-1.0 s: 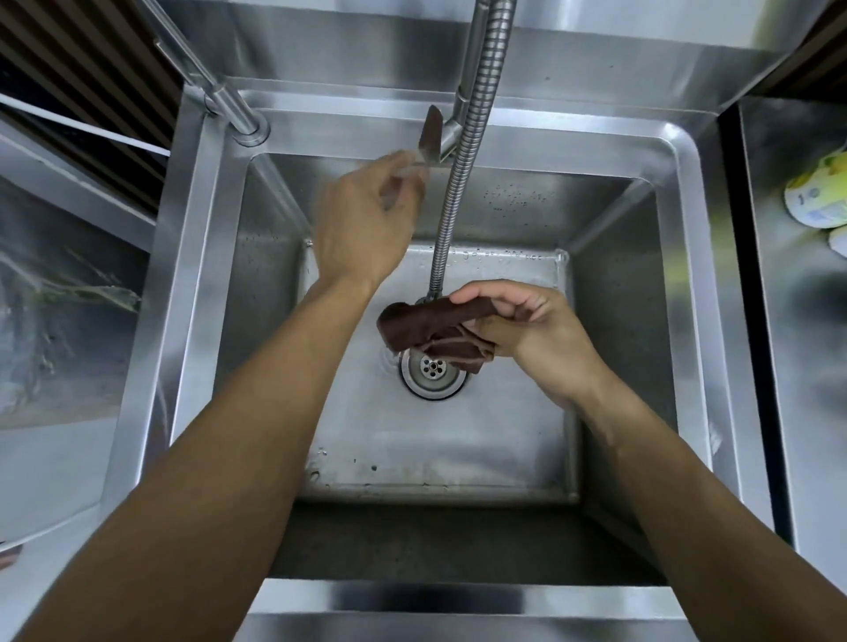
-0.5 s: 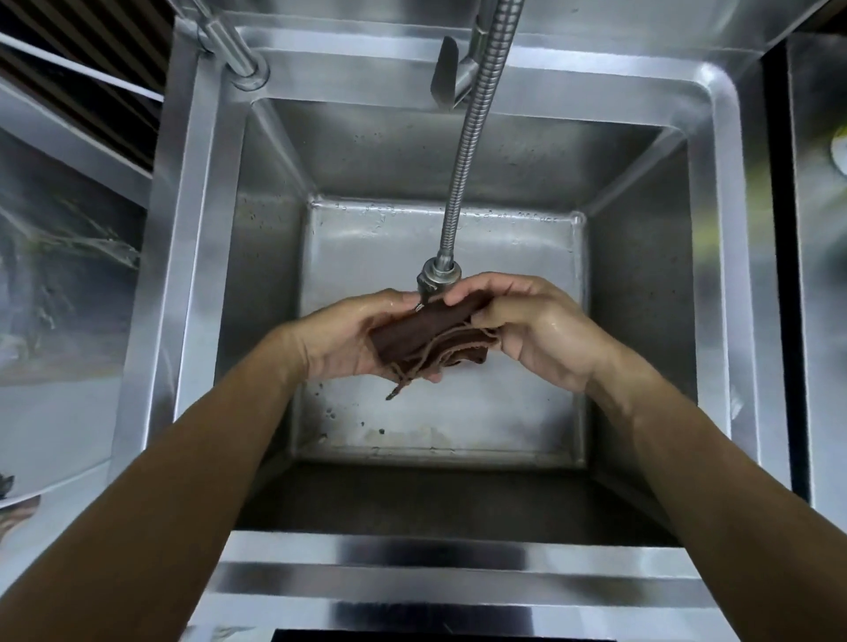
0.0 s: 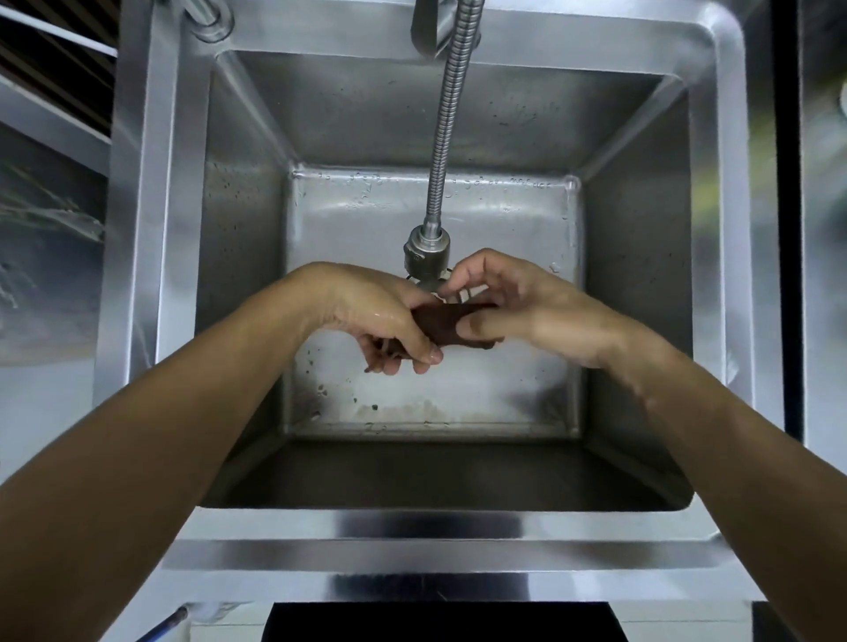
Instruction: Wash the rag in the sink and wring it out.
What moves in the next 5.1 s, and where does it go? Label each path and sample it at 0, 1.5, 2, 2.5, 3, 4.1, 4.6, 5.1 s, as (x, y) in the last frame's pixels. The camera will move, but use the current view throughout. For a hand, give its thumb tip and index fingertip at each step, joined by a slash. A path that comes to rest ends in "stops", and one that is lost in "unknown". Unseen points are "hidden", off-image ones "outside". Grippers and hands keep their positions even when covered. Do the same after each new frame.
brown rag: (443, 326) (466, 332) (438, 328) (430, 340) (453, 338) (443, 325) (461, 341) (438, 329)
left hand: (433, 363)/(437, 348) (418, 330)/(441, 307) (431, 336)/(420, 342) (445, 368)/(434, 369) (410, 340)/(437, 314) (453, 354)/(444, 354) (409, 336)/(438, 310) (437, 350)/(429, 354)
right hand: (461, 333)/(448, 294) (449, 351)/(438, 349) (450, 319)/(449, 317) (448, 334)/(439, 321) (447, 363)/(438, 357) (459, 337)/(452, 313) (454, 337)/(444, 353) (453, 328)/(455, 325)

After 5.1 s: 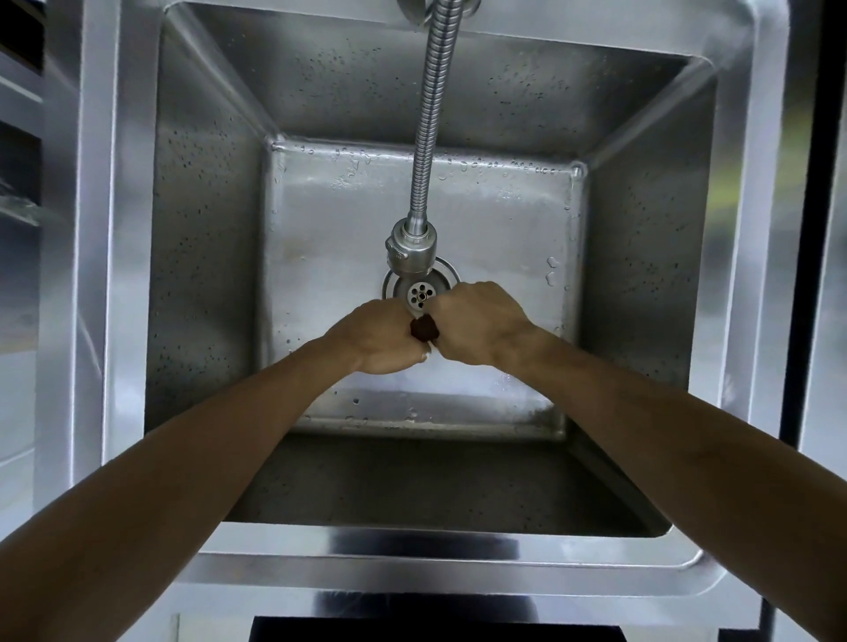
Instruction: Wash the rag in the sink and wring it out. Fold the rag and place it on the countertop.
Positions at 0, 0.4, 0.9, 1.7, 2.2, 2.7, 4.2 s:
brown rag: (423, 327) (433, 330) (423, 326) (399, 338) (376, 341) (413, 366) outside
left hand: (421, 350)/(411, 355) (451, 371)/(416, 362) (422, 343)/(417, 339) (381, 355)/(375, 329) (368, 355)/(352, 341) (386, 349)/(418, 334) outside
right hand: (439, 327)/(442, 323) (454, 335)/(452, 327) (438, 338)/(431, 304) (429, 349)/(423, 321) (418, 353)/(406, 339) (472, 381)/(458, 349) outside

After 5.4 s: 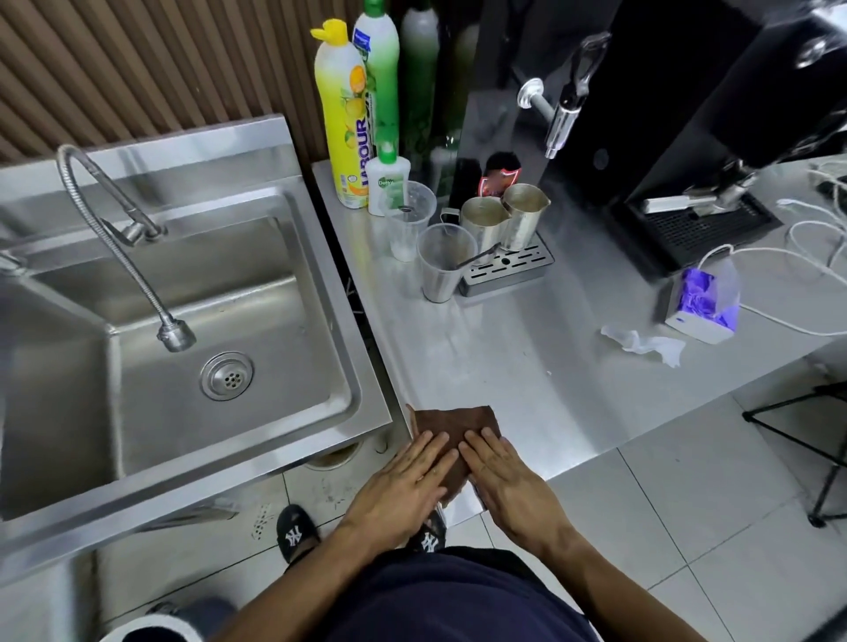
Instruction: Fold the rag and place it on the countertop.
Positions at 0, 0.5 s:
left hand: (439, 488)/(447, 454) (436, 498)/(443, 473)
right hand: (477, 479)/(466, 443) (487, 482)/(468, 463)

